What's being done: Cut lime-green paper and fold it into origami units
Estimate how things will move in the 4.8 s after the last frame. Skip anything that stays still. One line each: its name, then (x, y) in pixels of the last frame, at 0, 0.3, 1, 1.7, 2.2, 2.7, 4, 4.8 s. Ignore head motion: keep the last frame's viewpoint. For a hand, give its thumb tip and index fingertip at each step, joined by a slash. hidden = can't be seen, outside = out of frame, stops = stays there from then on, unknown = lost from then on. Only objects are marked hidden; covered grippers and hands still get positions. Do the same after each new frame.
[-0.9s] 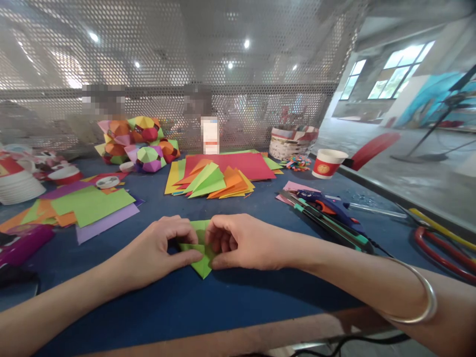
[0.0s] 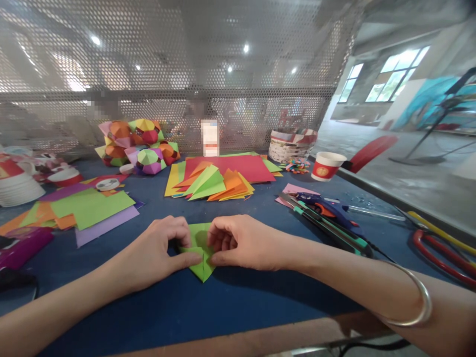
lime-green folded origami paper: (202, 249) (201, 249) (200, 249) (198, 248) (197, 247) (203, 244) (200, 238) (205, 253)
left hand: (204, 253)/(179, 258) (203, 254)/(179, 257) (197, 251)/(174, 252) (169, 289)/(204, 275) (171, 308)/(217, 294) (192, 314)/(217, 278) (189, 276)/(198, 265) (190, 309)/(210, 298)
right hand: (211, 268)/(212, 251) (211, 267)/(205, 254) (210, 265)/(198, 270) (211, 264)/(196, 272) (212, 263)/(202, 275) (219, 221)/(204, 218) (225, 242)/(206, 249) (213, 263)/(221, 264)

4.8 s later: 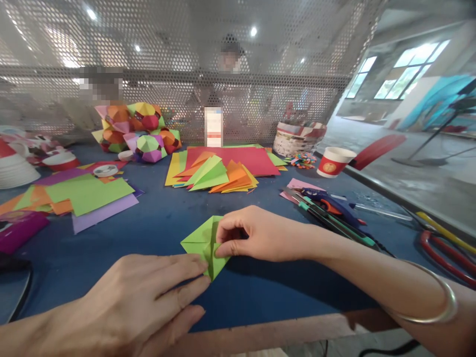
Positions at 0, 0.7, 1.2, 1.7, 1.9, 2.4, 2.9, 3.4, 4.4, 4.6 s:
lime-green folded origami paper: (207, 245) (206, 244) (208, 246) (210, 244) (211, 245) (212, 244) (220, 242) (217, 258) (207, 251) (206, 250)
left hand: (191, 301)/(212, 290) (193, 309)/(216, 278) (201, 316)/(222, 286) (200, 308)/(221, 284) (202, 308)/(221, 285) (200, 307)/(220, 286) (194, 276)/(198, 270) (190, 282)/(212, 266) (192, 300)/(214, 289) (193, 302)/(216, 290)
right hand: (215, 256)/(224, 256) (214, 255)/(222, 254) (207, 272)/(209, 235) (216, 264)/(217, 225) (226, 254)/(221, 223) (221, 228)/(217, 208) (232, 227)/(218, 207) (236, 254)/(218, 257) (221, 259)/(220, 256) (215, 256)/(218, 253)

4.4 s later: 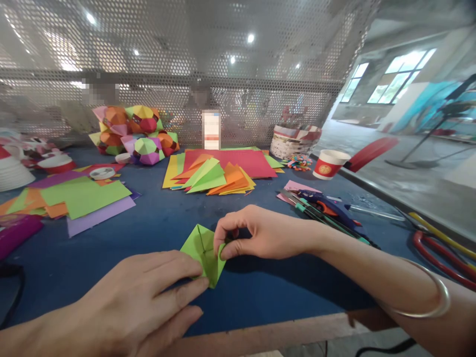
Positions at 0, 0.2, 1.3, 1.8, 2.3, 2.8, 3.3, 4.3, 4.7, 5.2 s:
lime-green folded origami paper: (205, 253) (203, 252) (201, 253) (202, 254) (202, 251) (206, 251) (209, 251) (202, 259) (201, 259) (205, 214)
left hand: (189, 303)/(211, 291) (189, 305)/(213, 293) (184, 300)/(215, 290) (195, 313)/(220, 300) unknown
right hand: (218, 261)/(217, 258) (212, 258)/(215, 255) (208, 261)/(214, 258) (206, 261)/(213, 258) (206, 260)/(215, 258) (213, 260)/(213, 235) (228, 237)/(218, 230) (212, 262)/(212, 234) (212, 260)/(212, 233) (204, 219)/(210, 212)

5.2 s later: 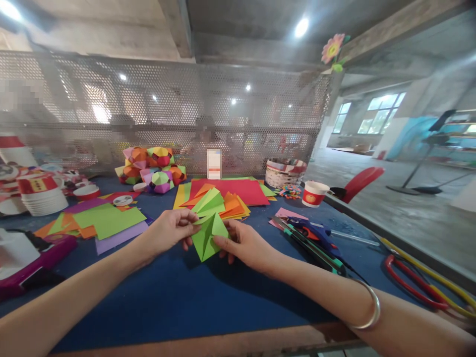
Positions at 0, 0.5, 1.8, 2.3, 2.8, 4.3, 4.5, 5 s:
lime-green folded origami paper: (209, 236) (209, 230) (217, 231) (217, 232) (217, 241) (214, 241) (212, 246) (213, 247)
left hand: (211, 231)/(199, 227) (208, 220)/(202, 229) (209, 226)/(202, 208) (206, 231)/(206, 212) (205, 233)/(209, 212) (209, 237)/(212, 229) (208, 241)/(218, 225) (202, 246)/(208, 250)
right hand: (208, 239)/(213, 235) (214, 231)/(219, 244) (214, 232)/(222, 240) (220, 236)/(226, 244) (220, 244)/(222, 250) (218, 246)/(226, 252) (218, 249)/(221, 253) (221, 248)/(216, 247)

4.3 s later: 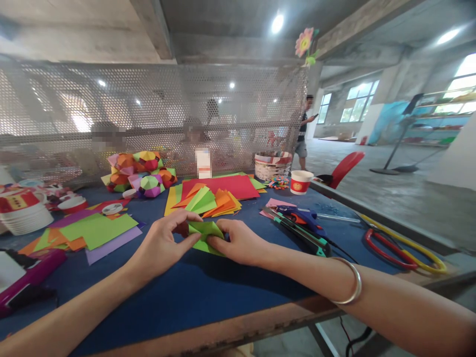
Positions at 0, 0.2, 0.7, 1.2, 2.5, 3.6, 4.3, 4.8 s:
lime-green folded origami paper: (206, 236) (204, 241) (205, 242) (206, 226) (201, 224) (203, 222) (205, 241) (205, 240)
left hand: (200, 233)/(203, 225) (199, 237)/(209, 220) (194, 242)/(201, 245) (207, 233)/(198, 231) (214, 229)/(207, 237) (215, 245)/(205, 242) (217, 247)/(205, 247) (215, 249)/(206, 250)
right hand: (211, 241)/(219, 245) (211, 244)/(214, 247) (214, 242)/(209, 242) (205, 234)/(204, 230) (210, 226)/(212, 233) (210, 227)/(215, 235) (210, 237)/(207, 236) (211, 235)/(208, 235)

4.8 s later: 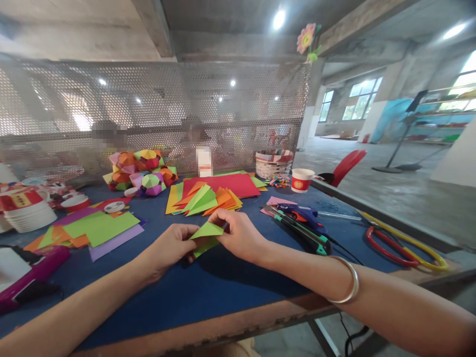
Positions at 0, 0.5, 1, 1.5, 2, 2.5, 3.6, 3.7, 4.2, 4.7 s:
lime-green folded origami paper: (206, 237) (211, 231) (205, 222) (199, 238) (193, 234) (195, 236) (199, 229) (200, 228) (203, 225) (204, 224)
left hand: (216, 246)/(207, 248) (218, 248)/(209, 253) (217, 238)/(206, 244) (207, 230)/(206, 227) (202, 232)/(202, 230) (207, 238)/(206, 232) (199, 236)/(207, 228) (201, 234)/(206, 233) (195, 236)/(198, 242) (191, 235)/(188, 248)
right hand: (212, 233)/(209, 232) (221, 231)/(211, 228) (208, 228)/(206, 231) (208, 238)/(211, 239) (207, 239)/(199, 238) (204, 234)/(205, 236) (207, 235)/(211, 239) (206, 234)/(211, 238) (209, 232)/(213, 233) (209, 227)/(214, 231)

